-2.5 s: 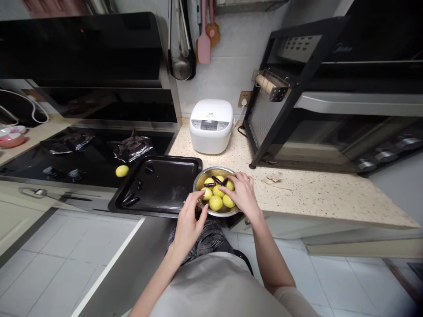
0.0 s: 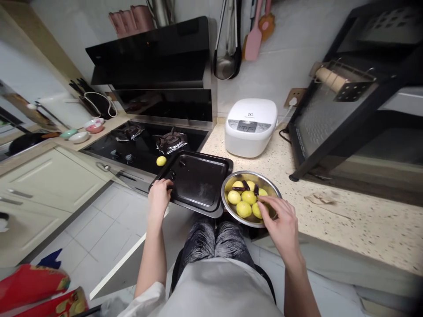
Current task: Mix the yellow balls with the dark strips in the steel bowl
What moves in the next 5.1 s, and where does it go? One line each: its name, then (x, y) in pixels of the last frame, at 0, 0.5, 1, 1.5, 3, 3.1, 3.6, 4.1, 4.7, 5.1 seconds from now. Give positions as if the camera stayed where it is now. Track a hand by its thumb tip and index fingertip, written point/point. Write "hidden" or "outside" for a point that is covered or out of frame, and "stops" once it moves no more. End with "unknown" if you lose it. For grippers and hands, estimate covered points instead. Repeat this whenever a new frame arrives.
dark strip: (180, 187) (191, 184) (242, 197) stops
dark strip: (176, 176) (176, 176) (176, 176) (176, 176) (176, 176) (176, 176) hidden hidden (192, 182) (249, 199)
left hand: (170, 189)/(174, 187) (193, 185)/(196, 182) (244, 200)/(248, 196) (202, 187)/(206, 184) (243, 208)/(245, 192) (235, 204)/(236, 189) (183, 179)/(184, 170) (174, 177)/(177, 174) (195, 180)/(198, 180) (234, 218)/(243, 217)
right hand: (259, 204)/(258, 201) (262, 205)/(258, 202) (264, 207)/(260, 205) (265, 207)/(263, 204) (254, 210)/(254, 197) (254, 208)/(254, 196) (255, 208)/(254, 199) (262, 208)/(259, 201) (262, 208)/(256, 202) (252, 208)/(245, 196)

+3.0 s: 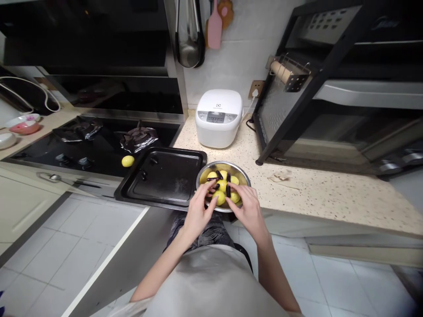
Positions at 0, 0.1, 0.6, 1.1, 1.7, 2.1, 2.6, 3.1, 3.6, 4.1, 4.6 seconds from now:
dark strip: (144, 175) (144, 175) hidden hidden (164, 180) (220, 188) (234, 186) (230, 185) hidden hidden hidden
left hand: (217, 197)/(217, 182) (210, 195)/(210, 181) (155, 178)/(155, 169) (145, 177)/(149, 173) (169, 178)/(172, 177) (209, 209)/(217, 206) (211, 209)/(222, 205) (207, 209)/(217, 205) (215, 214)/(226, 211) (209, 210)/(222, 210) (199, 207)/(211, 206)
right hand: (227, 197)/(226, 185) (228, 195)/(226, 184) (228, 195)/(227, 187) (233, 193)/(230, 188) (234, 193)/(229, 189) (224, 196)/(217, 185) (233, 190)/(234, 181) (236, 187)/(227, 184) (226, 197)/(217, 190) (222, 191)/(220, 190) (227, 178)/(223, 178)

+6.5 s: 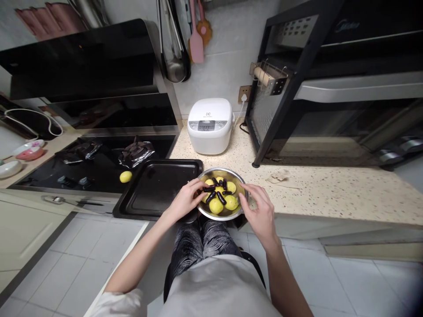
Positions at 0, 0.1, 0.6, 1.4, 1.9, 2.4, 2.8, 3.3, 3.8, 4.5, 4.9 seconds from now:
dark strip: (209, 188) (209, 188) (209, 188) (209, 188) (209, 188) (210, 193) (203, 187) (192, 180) hidden hidden hidden
dark strip: (225, 184) (225, 184) (225, 184) (225, 184) (224, 186) (224, 188) (223, 189) (223, 187) (217, 178) hidden hidden
left hand: (207, 193)/(210, 190) (205, 192)/(208, 188) (180, 202)/(184, 196) (200, 209)/(205, 196) (214, 204)/(221, 181) (211, 204)/(220, 183) (212, 194)/(218, 184) (196, 183)/(199, 180) (146, 195)/(144, 192) (140, 199)/(134, 187) (153, 191)/(155, 179)
right hand: (242, 194)/(237, 187) (243, 194)/(238, 186) (244, 194)/(239, 187) (242, 194)/(238, 188) (216, 202)/(214, 181) (220, 197)/(215, 184) (223, 198)/(216, 189) (221, 193)/(215, 187) (214, 183)/(210, 179) (142, 189)/(134, 185) (165, 184)/(158, 174)

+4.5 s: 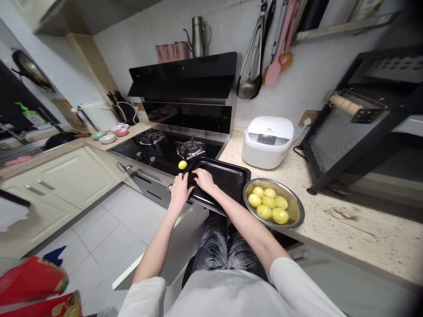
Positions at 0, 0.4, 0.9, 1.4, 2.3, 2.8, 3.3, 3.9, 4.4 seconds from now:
steel bowl: (274, 203) (274, 203) (274, 203) (256, 177) (231, 168) (254, 164) (278, 201) (270, 206) (275, 205)
yellow ball: (280, 216) (280, 216) (280, 216) (264, 187) hidden hidden hidden hidden hidden
yellow ball: (264, 212) (264, 212) (264, 212) (255, 191) (216, 192) stops
yellow ball: (254, 200) (254, 200) (254, 200) (246, 182) (240, 190) (238, 194) (236, 191) (239, 189) (237, 192)
yellow ball: (269, 202) (269, 202) (269, 202) (254, 178) (239, 182) (231, 184) stops
yellow ball: (258, 192) (258, 192) (258, 192) (247, 173) (232, 174) (225, 175) stops
yellow ball: (270, 193) (270, 193) (270, 193) (252, 168) (218, 171) stops
yellow ball: (281, 203) (281, 203) (281, 203) (263, 172) (247, 179) (239, 183) stops
left hand: (192, 186)/(190, 174) (202, 183)/(206, 174) (202, 180)/(203, 169) (253, 188)/(246, 169) (233, 177)/(233, 168) (236, 183)/(236, 181) (232, 196)/(240, 188) (240, 193)/(241, 187) (235, 196)/(240, 186)
right hand: (195, 178)/(190, 173) (219, 180)/(214, 170) (286, 212)/(285, 218) (275, 180)/(271, 176) (238, 178)/(228, 165) (266, 170)/(262, 158) (306, 208)/(300, 205) (304, 204)/(300, 202) (312, 210)/(304, 201)

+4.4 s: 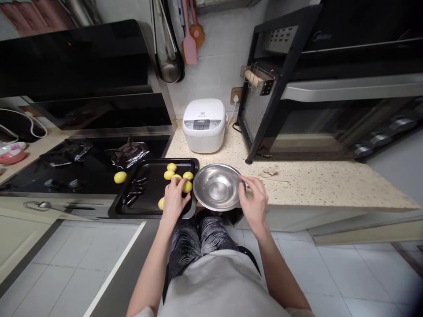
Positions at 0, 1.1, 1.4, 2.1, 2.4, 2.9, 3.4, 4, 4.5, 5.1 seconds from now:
yellow ball: (162, 203) (168, 204) (166, 201) (207, 186) stops
yellow ball: (187, 187) (177, 191) (177, 191) (177, 191) (177, 191) (178, 191) (177, 192) (214, 198) (216, 198) (211, 198)
left hand: (186, 191)/(188, 180) (172, 203)/(169, 194) (173, 201)/(169, 194) (211, 188)/(208, 182) (209, 189)/(208, 185) (183, 191)/(183, 182) (180, 194)/(177, 186) (215, 204)/(218, 194) (216, 200)/(218, 195) (177, 187)/(183, 177)
right hand: (242, 184)/(237, 177) (217, 192)/(216, 183) (218, 192)/(214, 183) (222, 189)/(220, 181) (222, 189)/(218, 180) (223, 188)/(217, 180) (223, 188)/(218, 185) stops

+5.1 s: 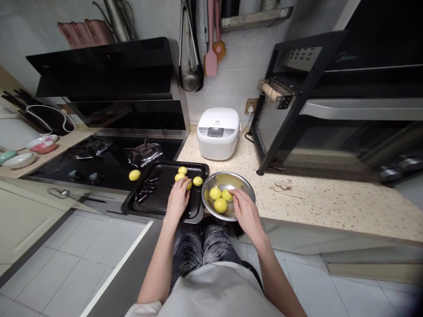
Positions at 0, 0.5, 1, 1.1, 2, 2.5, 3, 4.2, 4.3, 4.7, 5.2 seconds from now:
yellow ball: (188, 184) (185, 187) (215, 183) (219, 182) (219, 186) stops
yellow ball: (179, 177) (179, 177) (179, 177) (179, 177) (182, 180) (184, 181) (218, 178) (231, 183) stops
left hand: (187, 191)/(193, 181) (185, 192)/(186, 183) (216, 187)/(217, 177) (220, 187)/(223, 177) (194, 179)/(201, 173) (181, 184)/(187, 178) (218, 183)/(221, 176) (231, 188)/(239, 175) (231, 187)/(241, 177) (228, 185)/(233, 185) (204, 178)/(216, 173)
right hand: (236, 197)/(227, 194) (238, 198)/(228, 194) (236, 199)/(225, 193) (236, 199)/(225, 194) (233, 198)/(225, 196) (233, 202)/(225, 200) stops

